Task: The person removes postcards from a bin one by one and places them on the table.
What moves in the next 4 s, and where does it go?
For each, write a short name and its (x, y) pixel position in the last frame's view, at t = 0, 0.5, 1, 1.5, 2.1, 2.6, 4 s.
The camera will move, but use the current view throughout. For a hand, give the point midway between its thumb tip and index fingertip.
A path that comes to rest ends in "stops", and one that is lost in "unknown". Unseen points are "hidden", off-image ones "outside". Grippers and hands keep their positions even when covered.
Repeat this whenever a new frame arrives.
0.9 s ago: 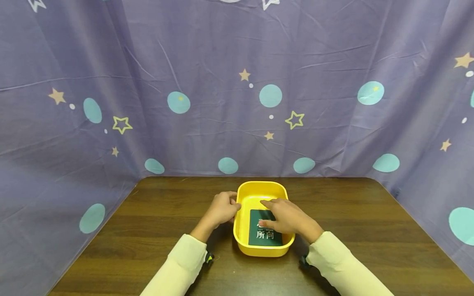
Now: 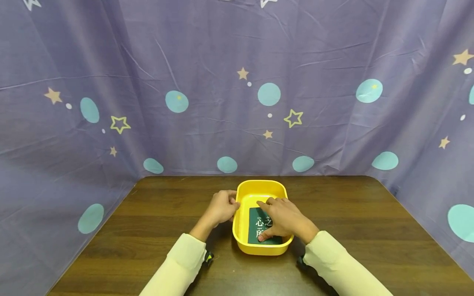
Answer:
green postcard with four large characters (心之所向): (265, 226) (266, 221) (269, 217) (285, 197) (320, 197) (317, 214) (319, 222)
right hand: (253, 220) (255, 211) (266, 195) (285, 174) (317, 173) (309, 197) (276, 185)

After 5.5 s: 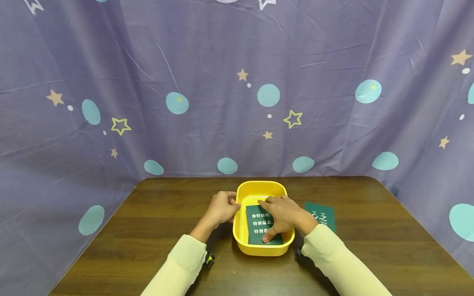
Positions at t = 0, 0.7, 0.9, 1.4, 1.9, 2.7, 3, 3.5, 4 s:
green postcard with three lines of text (你特别好): (264, 224) (265, 224) (265, 223) (267, 214) (278, 196) (322, 204) (322, 214) (322, 218) (321, 221)
right hand: (255, 220) (257, 219) (257, 214) (261, 194) (279, 173) (321, 182) (318, 192) (314, 204) (312, 209)

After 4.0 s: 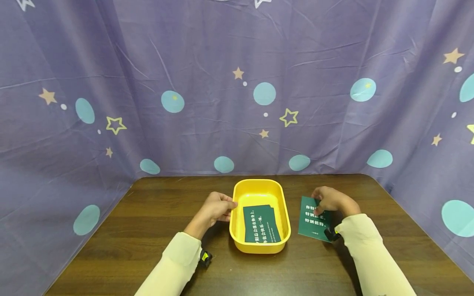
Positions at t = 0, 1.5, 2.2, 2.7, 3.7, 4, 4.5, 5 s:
green postcard with two long lines of text (夕阳总会落在你身上): (261, 224) (261, 224) (261, 224) (261, 224) (261, 223) (262, 222) (262, 219) (265, 203)
right hand: (308, 207) (261, 192) (251, 212) (251, 216) (252, 217) (252, 214) (255, 200) (266, 180)

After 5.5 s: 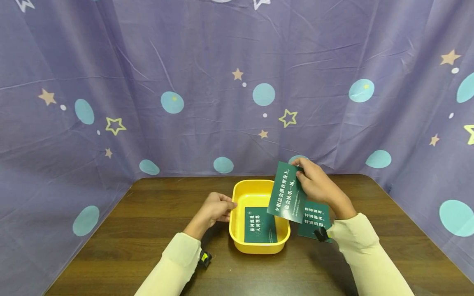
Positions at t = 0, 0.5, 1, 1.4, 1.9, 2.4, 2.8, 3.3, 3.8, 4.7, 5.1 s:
green postcard with two long lines of text (夕阳总会落在你身上): (288, 192) (316, 199) (313, 213) (314, 218) stops
right hand: (288, 169) (313, 177) (310, 193) (303, 199) (305, 206) (304, 208) (291, 192) (264, 188) (253, 204) (252, 219) (252, 216)

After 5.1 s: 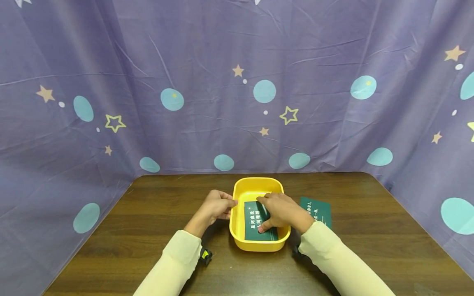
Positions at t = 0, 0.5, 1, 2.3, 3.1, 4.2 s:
green postcard with two short lines of text (星河滚烫): (261, 220) (264, 217) (265, 215) (315, 188) (317, 210) (315, 217)
right hand: (252, 215) (256, 205) (261, 194) (319, 167) (316, 189) (307, 206)

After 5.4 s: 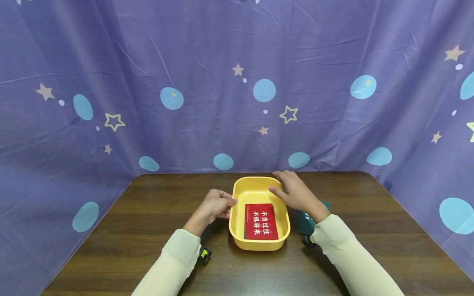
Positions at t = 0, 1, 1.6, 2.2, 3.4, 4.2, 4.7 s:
red postcard with white text: (261, 221) (261, 221) (261, 219) (260, 216) (270, 194) (307, 190) (315, 204)
right hand: (266, 181) (251, 215) (251, 213) (251, 206) (271, 173) (307, 167) (312, 183)

